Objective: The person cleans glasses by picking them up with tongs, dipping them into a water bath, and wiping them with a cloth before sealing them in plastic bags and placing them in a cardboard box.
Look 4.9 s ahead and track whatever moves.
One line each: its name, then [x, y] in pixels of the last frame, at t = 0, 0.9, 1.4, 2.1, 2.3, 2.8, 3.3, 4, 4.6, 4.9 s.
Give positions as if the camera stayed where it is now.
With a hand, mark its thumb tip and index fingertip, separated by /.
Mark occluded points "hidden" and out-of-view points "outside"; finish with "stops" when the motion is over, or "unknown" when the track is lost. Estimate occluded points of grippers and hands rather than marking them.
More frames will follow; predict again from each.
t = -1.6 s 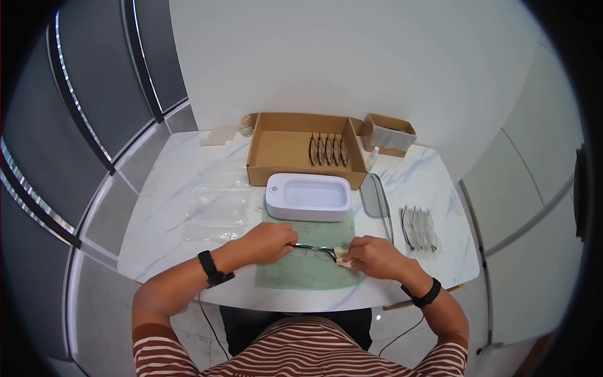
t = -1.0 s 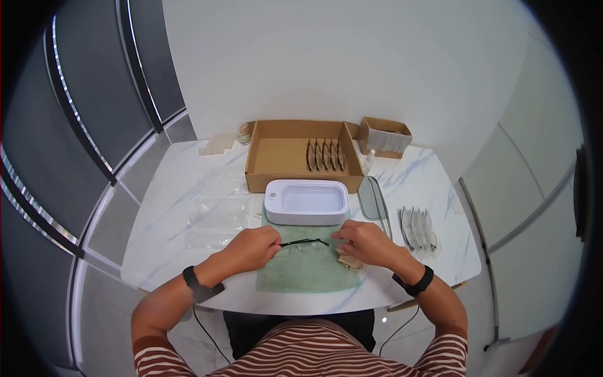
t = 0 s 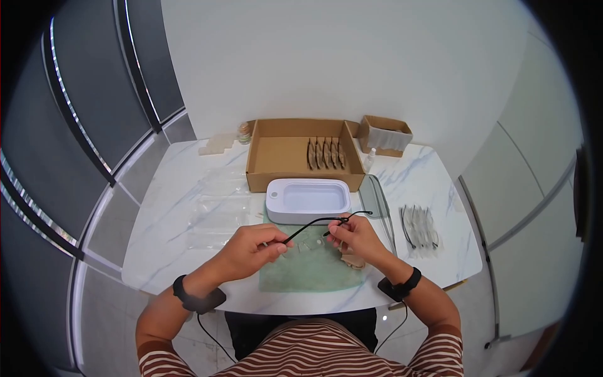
rimless glasses with black arms: [314, 236] [317, 234] [333, 232] [327, 238] [331, 228] [338, 239] [318, 233] [315, 247] [307, 239] [310, 243]
beige wiping cloth: [351, 258] [348, 257] [320, 255] [379, 205] [380, 223] [325, 247] [382, 202] [349, 229] [353, 241] [330, 243]
left hand: [284, 248]/[289, 244] [301, 238]/[305, 236] [316, 245]/[321, 241] [313, 244]/[316, 239] [317, 243]/[319, 232] [320, 250]/[324, 241] [296, 241]/[295, 235] [285, 244]/[282, 240] [287, 256]/[285, 253] [293, 268]/[290, 265]
right hand: [330, 229]/[330, 231] [357, 268]/[351, 255] [327, 259]/[322, 251] [386, 214]/[385, 207] [384, 227]/[383, 217] [335, 240]/[326, 232] [396, 205]/[389, 193] [374, 226]/[371, 220] [356, 243]/[354, 238] [340, 258]/[325, 247]

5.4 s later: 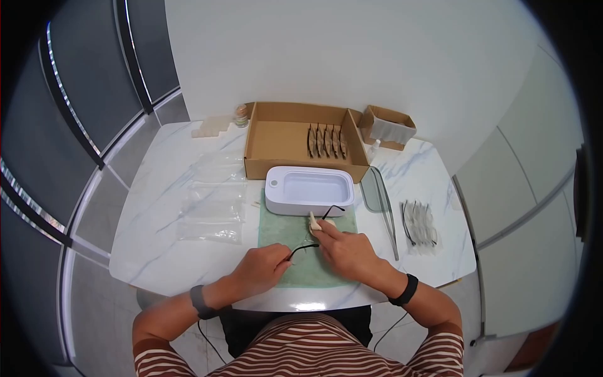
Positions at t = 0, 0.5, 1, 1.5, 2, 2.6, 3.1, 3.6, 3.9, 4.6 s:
rimless glasses with black arms: [306, 238] [306, 243] [307, 240] [308, 240] [310, 234] [309, 235] [308, 235] [310, 236] [324, 243] [321, 219]
beige wiping cloth: [318, 224] [313, 230] [297, 246] [327, 242] [344, 249] [341, 251] [340, 257] [348, 226] [342, 213] [312, 242]
left hand: [288, 263]/[287, 259] [288, 264]/[287, 259] [290, 266]/[288, 260] [284, 255]/[286, 251] [280, 248]/[290, 239] [334, 236]/[331, 230] [293, 246]/[289, 241] [306, 245]/[304, 246] [328, 252]/[328, 256] [320, 229]/[324, 230]
right hand: [326, 248]/[319, 233] [322, 255]/[311, 239] [312, 274]/[295, 263] [335, 254]/[331, 249] [351, 254]/[351, 251] [350, 259]/[349, 259] [348, 260]/[344, 256] [360, 236]/[359, 222] [355, 226]/[352, 210] [334, 270]/[316, 261]

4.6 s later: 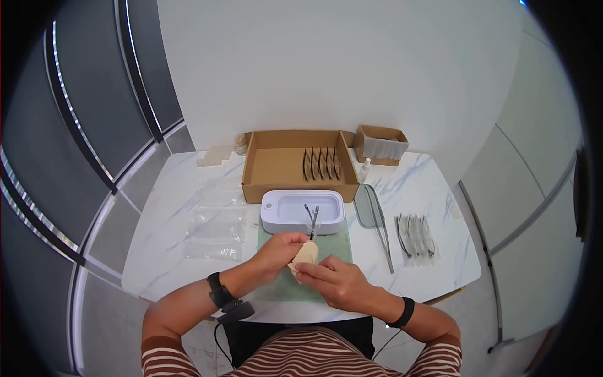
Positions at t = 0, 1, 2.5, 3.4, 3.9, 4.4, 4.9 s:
rimless glasses with black arms: [311, 237] [306, 237] [295, 166] [298, 160] stops
beige wiping cloth: [304, 258] [300, 271] [322, 259] stops
rimless glasses with black arms: [429, 236] [429, 236] [429, 236] [429, 236] [429, 236] [414, 214] [390, 182]
clear plastic bag: [430, 238] [430, 238] [430, 238] [430, 238] [430, 238] [416, 215] [393, 180]
left hand: [309, 246]/[313, 246] [305, 241]/[308, 245] [292, 170]/[291, 174] [316, 138]/[313, 141] [405, 227]/[408, 227] [430, 247]/[434, 247] [365, 152]/[362, 144]
right hand: [321, 282]/[301, 273] [317, 288]/[298, 281] [327, 173]/[323, 174] [372, 157]/[372, 161] [437, 242]/[443, 246] [436, 244]/[440, 251] [413, 200]/[408, 205]

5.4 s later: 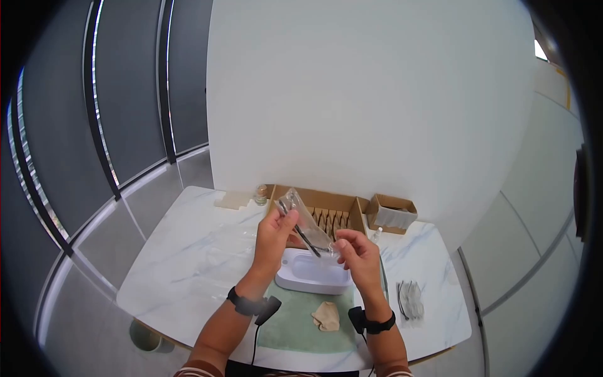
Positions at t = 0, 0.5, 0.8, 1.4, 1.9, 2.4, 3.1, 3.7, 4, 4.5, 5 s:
rimless glasses with black arms: [305, 229] [290, 225] [295, 225] [297, 226] [303, 228] [312, 232] [313, 236] [335, 258] [322, 263] [316, 271] [316, 271]
clear plastic bag: [309, 225] [299, 222] [302, 223] [303, 226] [309, 228] [314, 230] [306, 232] [254, 230] [254, 234] [230, 231] [240, 234]
left hand: [294, 212]/[300, 212] [274, 206]/[283, 212] [280, 211]/[287, 215] [286, 213]/[284, 217] [293, 215]/[296, 221] [295, 216]/[301, 223] [269, 214]/[275, 220] [212, 210]/[218, 215] [216, 213]/[223, 220] [196, 206]/[199, 209] [217, 214]/[221, 217]
right hand: [338, 242]/[333, 241] [328, 250]/[329, 247] [332, 249]/[329, 241] [332, 248]/[325, 240] [334, 244]/[334, 237] [335, 245]/[337, 239] [346, 252]/[348, 248] [358, 263]/[360, 259] [343, 265]/[345, 260] [344, 261]/[344, 256] [300, 261]/[298, 256]

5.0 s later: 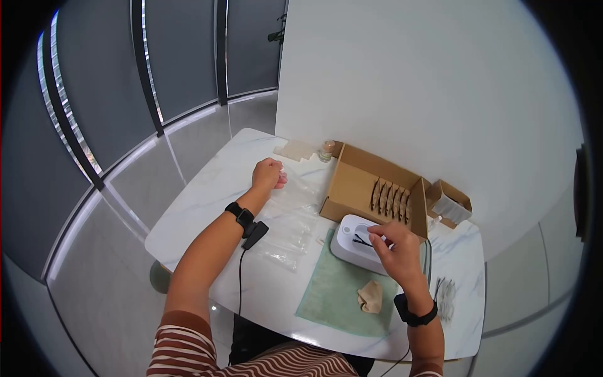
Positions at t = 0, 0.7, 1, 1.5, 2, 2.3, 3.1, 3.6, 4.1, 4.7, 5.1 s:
rimless glasses with black arms: [365, 241] [365, 241] [365, 241] [365, 241] [365, 241] [365, 241] [365, 241] [365, 241] [365, 241] [369, 253] [368, 252]
long metal tongs: [428, 264] [428, 264] [428, 264] [428, 264] [428, 264] [430, 283] [463, 263] [443, 254] [437, 261] [427, 260] [424, 264]
left hand: [279, 163]/[282, 167] [309, 148]/[295, 154] [356, 181]/[341, 191] [360, 185]/[355, 193] [350, 242]/[361, 229] [352, 227]/[359, 215] [343, 250]/[355, 235] [345, 245]/[354, 228] [375, 190]/[373, 190] [357, 237]/[356, 214] [351, 250]/[360, 220]
right hand: [373, 235]/[372, 229] [415, 262]/[413, 257] [443, 282]/[441, 281] [439, 293]/[440, 287] [426, 289]/[433, 276] [420, 289]/[433, 272] [452, 276]/[462, 256] [439, 280]/[441, 258] [436, 269]/[436, 260] [426, 270]/[423, 261] [421, 273]/[421, 263]

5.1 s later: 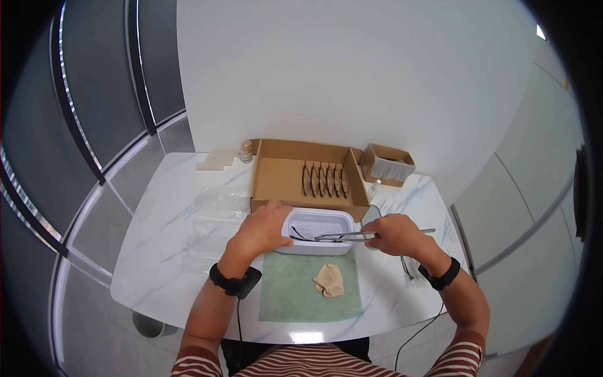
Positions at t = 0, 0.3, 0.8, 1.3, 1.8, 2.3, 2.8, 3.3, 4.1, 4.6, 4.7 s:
rimless glasses with black arms: [315, 238] [316, 229] [317, 228] [316, 228] [319, 233] [315, 236] [317, 237] [319, 226] [315, 237] stops
long metal tongs: [368, 235] [367, 231] [369, 225] [364, 218] [371, 239] [371, 227] [365, 224] [369, 235] [372, 230] [364, 224] [364, 224]
right hand: [370, 244]/[367, 234] [367, 242]/[365, 229] [372, 234]/[371, 221] [366, 227]/[363, 217] [371, 249]/[369, 234] [375, 236]/[373, 220] [370, 234]/[366, 225] [369, 245]/[365, 233] [378, 241]/[375, 226] [373, 233]/[368, 221] [373, 233]/[368, 222]

